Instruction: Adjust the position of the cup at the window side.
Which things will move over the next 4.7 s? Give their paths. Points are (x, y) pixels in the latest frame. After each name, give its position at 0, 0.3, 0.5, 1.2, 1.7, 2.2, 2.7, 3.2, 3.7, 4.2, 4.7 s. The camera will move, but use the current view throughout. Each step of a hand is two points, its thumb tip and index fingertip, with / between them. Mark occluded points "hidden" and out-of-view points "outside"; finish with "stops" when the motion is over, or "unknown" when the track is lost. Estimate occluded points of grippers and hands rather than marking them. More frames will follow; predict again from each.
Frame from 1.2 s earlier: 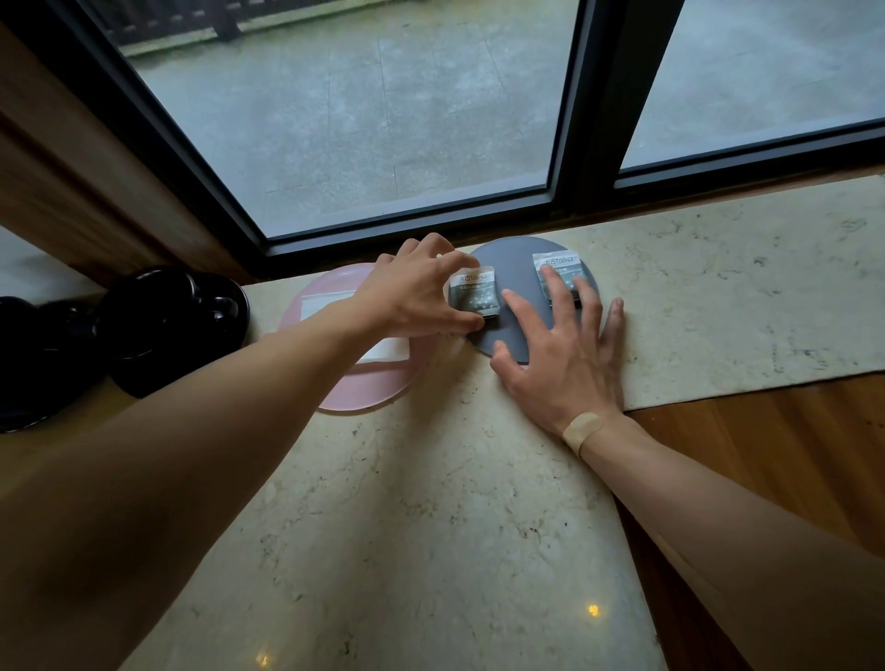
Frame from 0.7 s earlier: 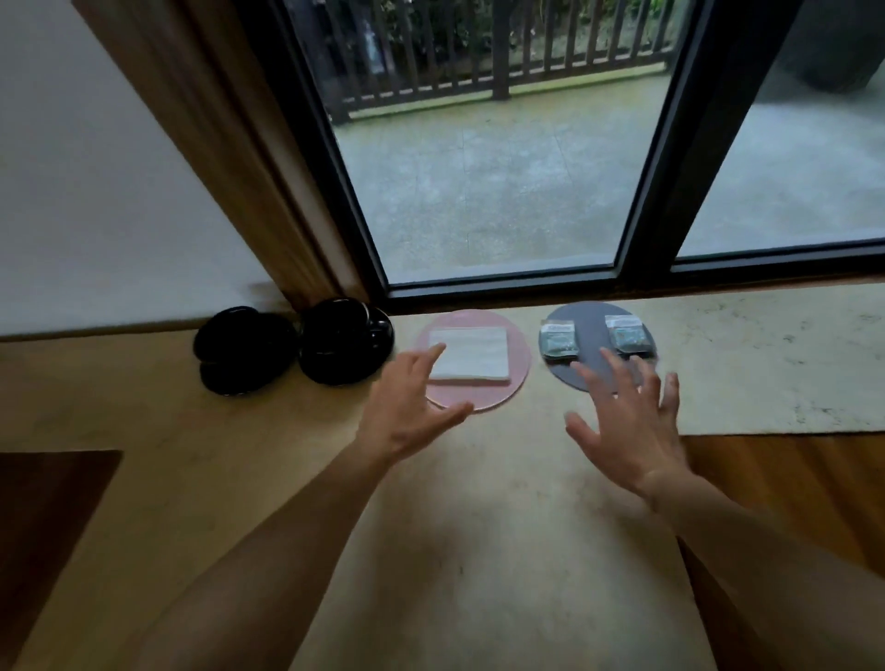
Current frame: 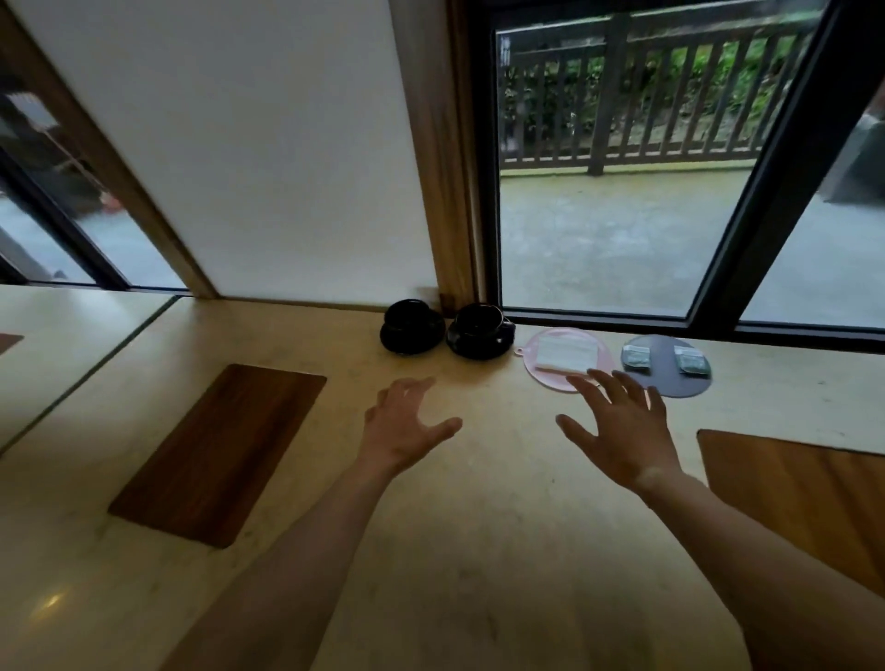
left hand: (455, 417)/(428, 375) (413, 403)/(392, 367) (377, 384)/(366, 350) (373, 347)/(372, 310) (397, 341)/(401, 287) (401, 340)/(401, 290) (403, 341)/(401, 291) (400, 337)/(396, 289) (458, 338)/(459, 296) (472, 340)/(476, 296) (472, 340)/(475, 296)
right hand: (560, 416)/(571, 375) (520, 404)/(535, 366) (465, 391)/(485, 358) (430, 340)/(448, 320) (436, 329)/(443, 313) (438, 321)/(440, 316) (439, 319)/(442, 314) (458, 332)/(477, 306) (500, 341)/(523, 320) (499, 344)/(517, 319) (498, 348)/(516, 320)

